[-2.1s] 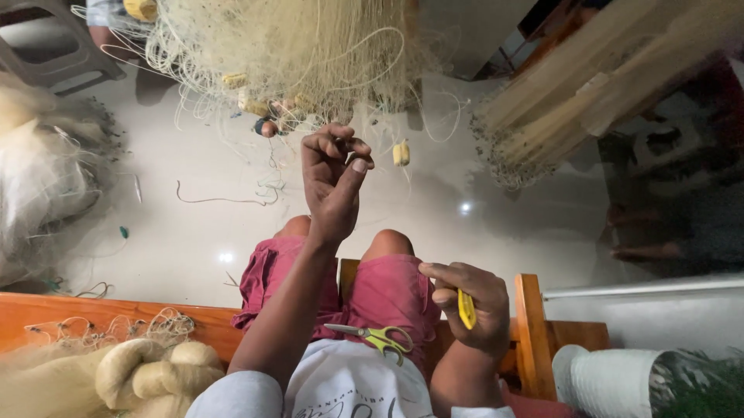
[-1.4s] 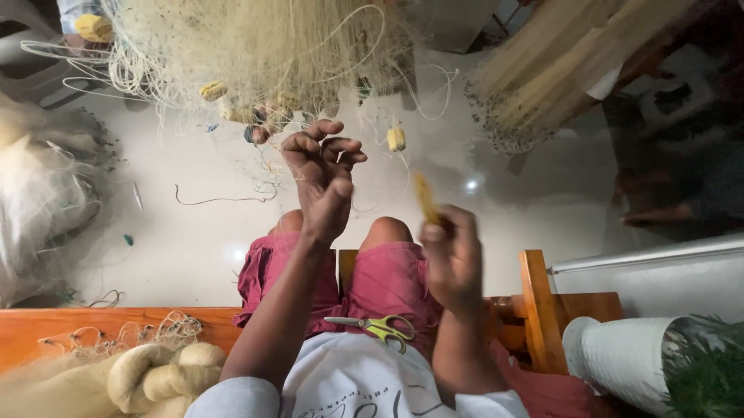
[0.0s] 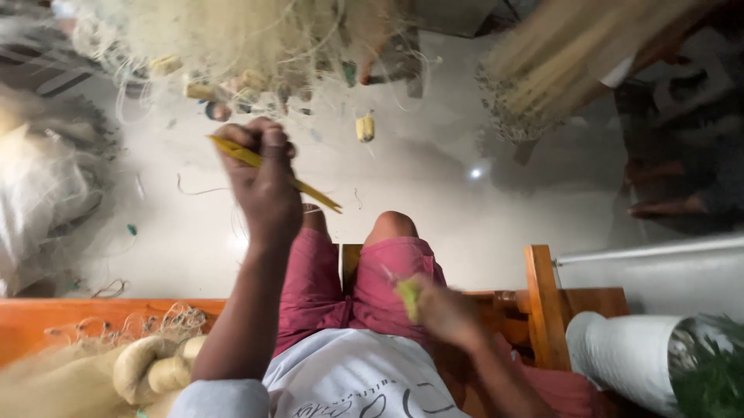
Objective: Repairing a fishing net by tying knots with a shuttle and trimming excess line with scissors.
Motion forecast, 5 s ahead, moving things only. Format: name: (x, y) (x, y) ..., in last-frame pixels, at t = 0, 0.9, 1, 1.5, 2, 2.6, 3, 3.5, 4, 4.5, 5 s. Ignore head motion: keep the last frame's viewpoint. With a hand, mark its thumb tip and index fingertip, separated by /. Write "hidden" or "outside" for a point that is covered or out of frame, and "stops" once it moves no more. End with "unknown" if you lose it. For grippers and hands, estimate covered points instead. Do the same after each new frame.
yellow netting shuttle: (276, 174) (301, 196) (303, 196) (305, 195) (308, 192) (324, 197) (335, 197) (331, 187) (341, 181) (333, 188) (343, 189)
green-handled scissors: (405, 290) (374, 175) (375, 176) (378, 176) (384, 170) (396, 230) (429, 147) (443, 134) (443, 146) (462, 146) (454, 145)
left hand: (275, 132)/(248, 147) (306, 156)/(285, 165) (308, 158)/(286, 166) (312, 157)/(292, 165) (317, 153)/(294, 162) (330, 157)/(312, 158) (344, 159)/(326, 154) (342, 148)/(324, 148) (373, 148)/(332, 149) (358, 156)/(326, 162) (386, 156)/(343, 156)
right hand: (406, 295)/(406, 300) (420, 196)/(391, 156) (422, 196)/(393, 156) (428, 194)/(395, 155) (434, 187)/(399, 149) (418, 260)/(396, 228) (429, 172)/(414, 166) (396, 145)/(427, 129) (389, 156)/(421, 141) (406, 148)/(440, 135) (400, 155)/(430, 141)

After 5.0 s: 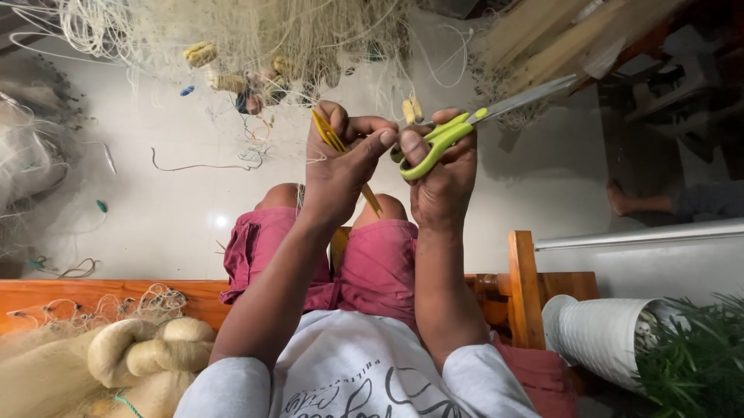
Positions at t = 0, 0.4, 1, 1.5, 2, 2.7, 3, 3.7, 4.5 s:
yellow netting shuttle: (346, 163) (338, 160) (339, 167) (333, 174) (339, 178) (348, 165) (342, 159) (326, 166) (330, 173)
green-handled scissors: (472, 118) (476, 115) (462, 120) (446, 122) (439, 127) (448, 114) (415, 146) (377, 186) (388, 188)
left hand: (394, 129)/(347, 128) (382, 135)/(334, 131) (348, 135)/(331, 131) (337, 144)/(326, 137) (326, 136)/(330, 119) (348, 112)/(356, 110) (335, 110)/(344, 110) (326, 129)/(335, 128) (333, 137)/(341, 140)
right hand: (407, 129)/(439, 116) (412, 123)/(445, 110) (400, 126)/(433, 114) (387, 136)/(419, 120) (378, 141)/(412, 126) (385, 128)/(418, 111) (401, 186)/(392, 160) (392, 221)/(378, 206) (399, 221)/(381, 196)

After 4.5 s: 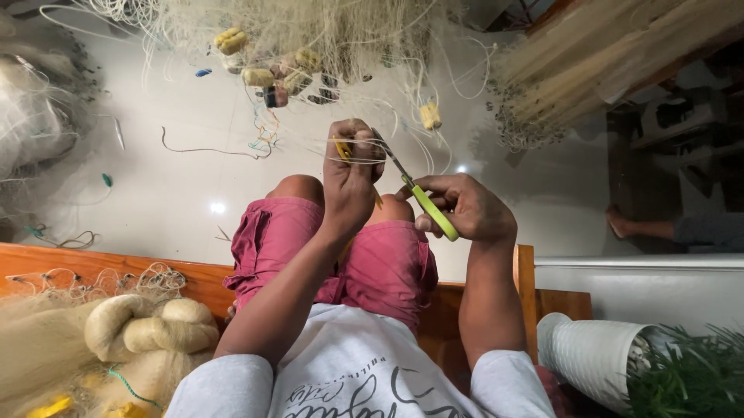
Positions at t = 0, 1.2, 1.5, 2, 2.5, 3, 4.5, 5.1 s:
yellow netting shuttle: (357, 170) (392, 162) (390, 165) (401, 171) (491, 164) (600, 170) (413, 112) (519, 67)
green-handled scissors: (415, 189) (447, 199) (442, 200) (392, 307) (373, 312) stops
left hand: (364, 133)/(371, 138) (396, 123)/(400, 128) (397, 129)/(402, 135) (415, 141)/(420, 148) (521, 159)/(527, 164) (596, 169)/(583, 112) (353, 106)/(361, 111) (396, 118)/(398, 119)
right hand: (417, 223)/(401, 197) (452, 240)/(428, 218) (442, 243)/(425, 219) (398, 322)/(387, 299) (518, 213)/(541, 189) (588, 186)/(591, 179) (424, 122)/(423, 113) (507, 79)/(504, 54)

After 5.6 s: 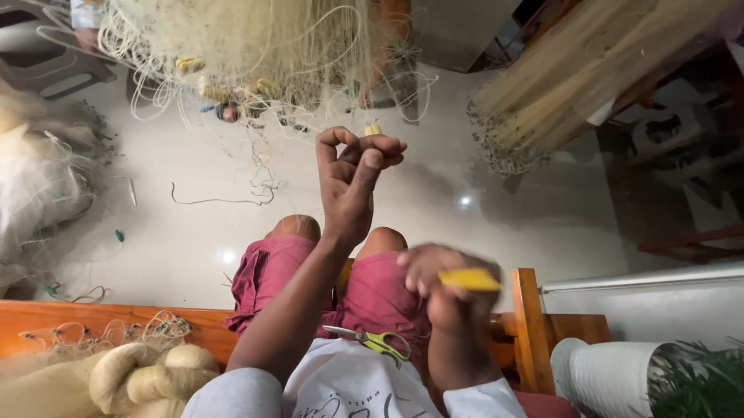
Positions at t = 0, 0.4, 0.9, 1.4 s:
yellow netting shuttle: (467, 280) (375, 153) (480, 147) (439, 158)
left hand: (373, 150)/(354, 138) (330, 140)/(325, 133) (336, 135)/(321, 140) (316, 151)/(300, 149)
right hand: (462, 274)/(436, 277) (391, 158)/(380, 151) (481, 153)/(455, 133) (429, 167)/(429, 148)

